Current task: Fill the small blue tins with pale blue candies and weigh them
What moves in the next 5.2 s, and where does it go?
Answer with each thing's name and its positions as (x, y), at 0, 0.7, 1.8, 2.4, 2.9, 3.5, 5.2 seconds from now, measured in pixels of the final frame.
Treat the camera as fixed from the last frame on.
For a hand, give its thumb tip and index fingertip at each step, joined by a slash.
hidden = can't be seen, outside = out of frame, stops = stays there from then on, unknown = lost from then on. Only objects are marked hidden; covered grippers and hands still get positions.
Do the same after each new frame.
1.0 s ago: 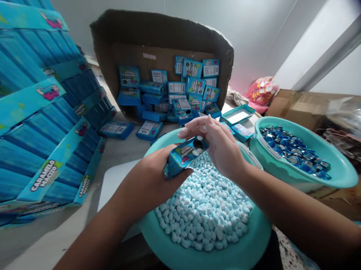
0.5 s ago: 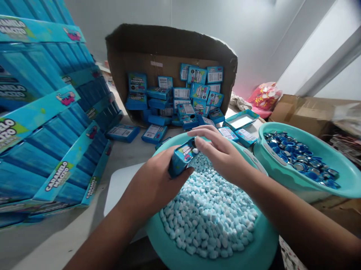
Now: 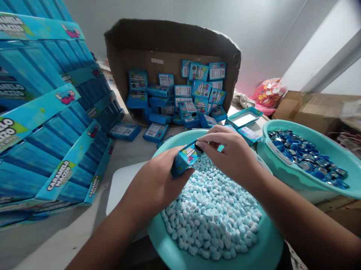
small blue candy tin: (185, 159) (173, 144) (178, 150) (180, 153) (196, 169) (194, 167) (172, 146)
handful of pale blue candies: hidden hidden (180, 190) (213, 151) (218, 139) (215, 139) hidden
left hand: (193, 167)/(190, 156) (184, 154)/(173, 148) (183, 160)/(176, 154) (186, 166)/(177, 149) (190, 182)/(191, 161) (192, 179)/(190, 161) (182, 159)/(172, 142)
right hand: (198, 141)/(195, 148) (170, 208)/(177, 179) (174, 204)/(176, 201) (201, 133)/(207, 140) (211, 112)/(216, 126) (222, 108)/(202, 131) unknown

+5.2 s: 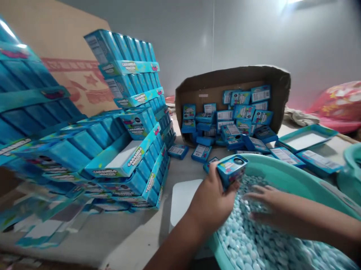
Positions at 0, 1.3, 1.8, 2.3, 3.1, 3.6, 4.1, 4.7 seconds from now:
small blue candy tin: (231, 170) (176, 181) (185, 190) stops
small blue candy tin: hidden hidden hidden (262, 195) (255, 181) (242, 176) (244, 179) (251, 191)
left hand: (240, 184)/(227, 165) (180, 182)/(166, 164) (170, 194)/(164, 183) (273, 204)/(271, 178) (256, 188)/(249, 175) (248, 186)/(240, 173) (254, 190)/(239, 174) (269, 210)/(262, 185)

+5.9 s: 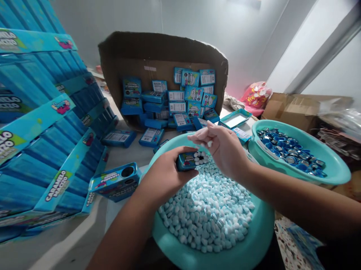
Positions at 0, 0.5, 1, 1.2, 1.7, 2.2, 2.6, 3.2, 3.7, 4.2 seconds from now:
small blue candy tin: (191, 160) (185, 154) (186, 156) (182, 153) (180, 153) (191, 163) (195, 169) (187, 164) (189, 166) (188, 163)
handful of pale blue candies: (200, 157) (194, 150) (194, 152) (190, 149) hidden hidden hidden hidden hidden hidden
handful of pale blue candies: hidden hidden hidden hidden (198, 175) (220, 142) (215, 148) hidden hidden hidden
left hand: (198, 171)/(197, 152) (195, 163)/(191, 145) (191, 164)/(192, 147) (187, 161)/(180, 145) (188, 157)/(186, 146) (195, 172)/(195, 155) (200, 178)/(204, 164) (194, 170)/(192, 155) (189, 170)/(187, 161) (192, 169)/(194, 153)
right hand: (207, 122)/(202, 137) (192, 200)/(189, 180) (179, 183)/(175, 190) (183, 174)/(176, 198) (195, 156)/(187, 161) (219, 125)/(218, 129) (217, 128)/(216, 133) (199, 152)/(195, 147) (201, 158)/(196, 161) (199, 160)/(199, 162)

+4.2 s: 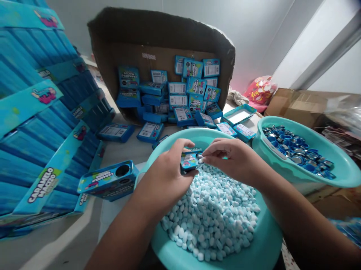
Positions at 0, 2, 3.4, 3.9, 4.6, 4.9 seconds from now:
small blue candy tin: (190, 161) (208, 160) (207, 163) stops
left hand: (194, 169)/(196, 150) (191, 210)/(196, 219) (127, 170)/(125, 167) (130, 166)/(127, 166) (181, 196)/(190, 200) (178, 184)/(185, 183)
right hand: (202, 158)/(202, 161) (208, 160)/(202, 149) (211, 163)/(202, 144) (210, 163)/(200, 147) (209, 165)/(201, 151) (209, 165)/(200, 152)

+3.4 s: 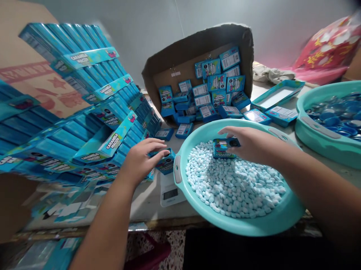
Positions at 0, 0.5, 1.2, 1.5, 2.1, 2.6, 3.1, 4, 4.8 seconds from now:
left hand: (167, 151)/(167, 151) (168, 148)/(168, 150) (203, 171)/(211, 175) (196, 159)/(202, 160) (168, 152)/(168, 148) (169, 152)/(169, 144) (163, 155)/(165, 158) (175, 140)/(174, 141) (161, 136)/(166, 137)
right hand: (229, 148)/(219, 132) (228, 148)/(219, 135) (227, 149)/(220, 139) (226, 150)/(219, 139) (227, 150)/(220, 138) (227, 150)/(220, 139) stops

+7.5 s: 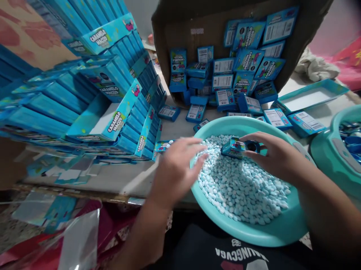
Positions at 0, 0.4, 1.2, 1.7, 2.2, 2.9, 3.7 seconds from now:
small blue candy tin: (164, 149) (164, 149) (171, 149) (169, 150) (169, 151) (105, 107) (114, 74)
left hand: (207, 158)/(208, 150) (178, 150)/(179, 147) (172, 154)/(169, 148) (164, 150)/(163, 140) (166, 150)/(166, 139) (121, 94)/(118, 92) (118, 65)/(116, 67)

